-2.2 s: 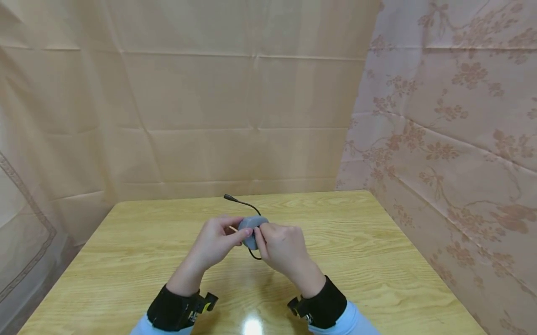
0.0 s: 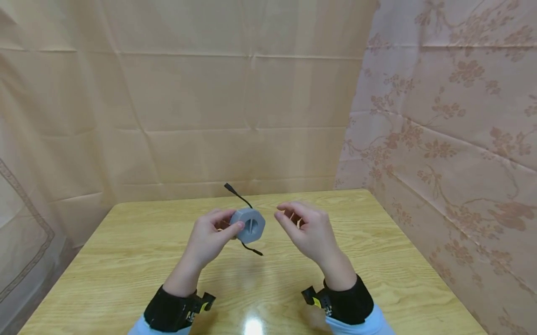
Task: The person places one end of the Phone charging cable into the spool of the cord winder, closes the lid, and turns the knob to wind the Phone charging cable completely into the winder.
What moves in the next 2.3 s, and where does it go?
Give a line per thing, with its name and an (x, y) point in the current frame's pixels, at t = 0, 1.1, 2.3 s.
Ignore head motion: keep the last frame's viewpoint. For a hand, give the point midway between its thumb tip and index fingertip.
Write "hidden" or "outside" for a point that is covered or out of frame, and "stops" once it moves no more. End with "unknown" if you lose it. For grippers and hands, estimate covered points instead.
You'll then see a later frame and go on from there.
gray hexagonal cord winder: (248, 225) (251, 237) (253, 224)
black phone charging cable: (243, 199) (251, 210) (249, 199)
left hand: (243, 219) (250, 230) (252, 222)
right hand: (277, 213) (256, 240) (261, 229)

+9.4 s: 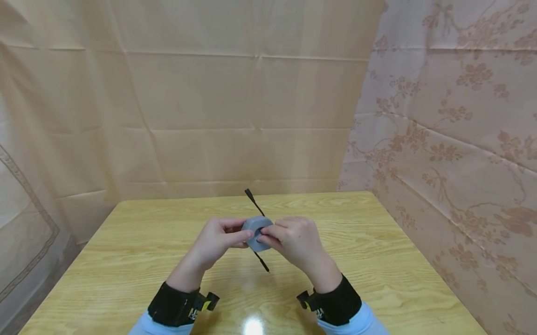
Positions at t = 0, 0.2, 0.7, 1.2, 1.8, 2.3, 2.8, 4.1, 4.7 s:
gray hexagonal cord winder: (258, 234) (257, 231) (258, 222) (260, 220) (250, 218) (252, 237) (251, 247) (258, 229) (261, 224)
black phone charging cable: (257, 206) (256, 204) (259, 201) (260, 200) (248, 196) (259, 214) (263, 223) (263, 209) (263, 205)
left hand: (255, 228) (254, 226) (257, 222) (257, 221) (244, 214) (247, 227) (249, 236) (257, 229) (261, 225)
right hand: (263, 237) (262, 235) (265, 231) (265, 228) (271, 221) (278, 221) (260, 246) (266, 237) (270, 229)

